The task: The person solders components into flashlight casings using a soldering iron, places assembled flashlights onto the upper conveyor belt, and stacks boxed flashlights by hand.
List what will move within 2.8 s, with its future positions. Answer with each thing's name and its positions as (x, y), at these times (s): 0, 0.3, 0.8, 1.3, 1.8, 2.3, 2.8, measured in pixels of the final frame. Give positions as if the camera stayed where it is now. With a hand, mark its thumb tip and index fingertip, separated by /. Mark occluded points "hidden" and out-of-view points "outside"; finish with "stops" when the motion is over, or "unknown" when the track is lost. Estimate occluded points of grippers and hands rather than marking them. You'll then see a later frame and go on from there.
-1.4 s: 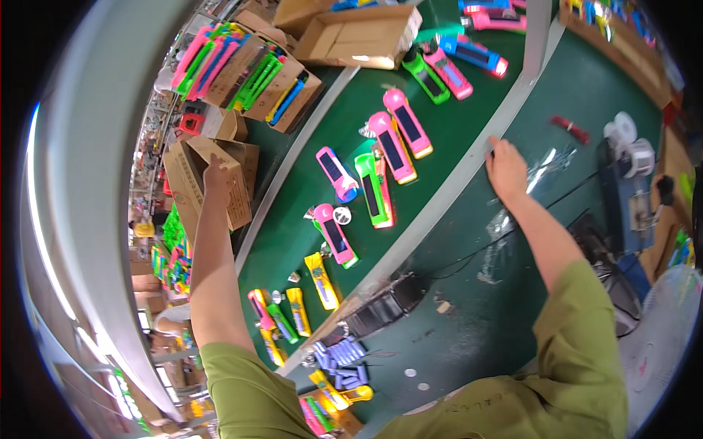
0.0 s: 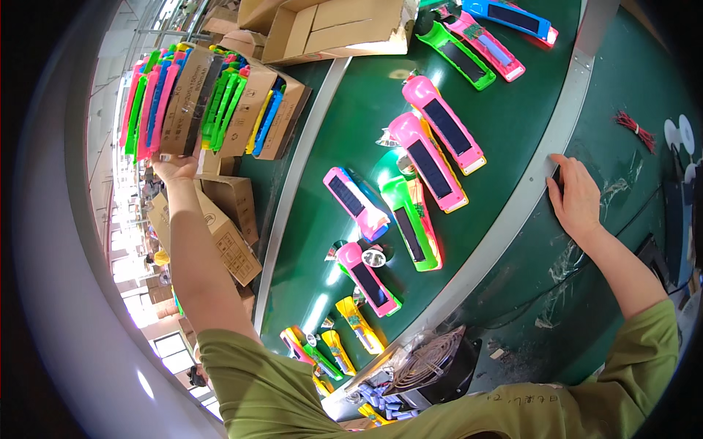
cardboard box of colorful flashlight casings: (171, 102) (167, 105) (159, 119) (162, 134) (153, 134) (174, 161) (154, 187)
left hand: (151, 146)/(171, 131) (149, 152)/(164, 135) (143, 169)/(163, 154) (153, 189)/(165, 173) (160, 194)/(178, 173) (161, 212)/(176, 192) (176, 245)/(188, 218)
right hand: (555, 179)/(556, 158) (554, 181)/(555, 161) (550, 184)/(552, 164) (549, 193)/(552, 173) (193, 94)/(256, 65) (198, 90)/(207, 99) (221, 112)/(220, 108)

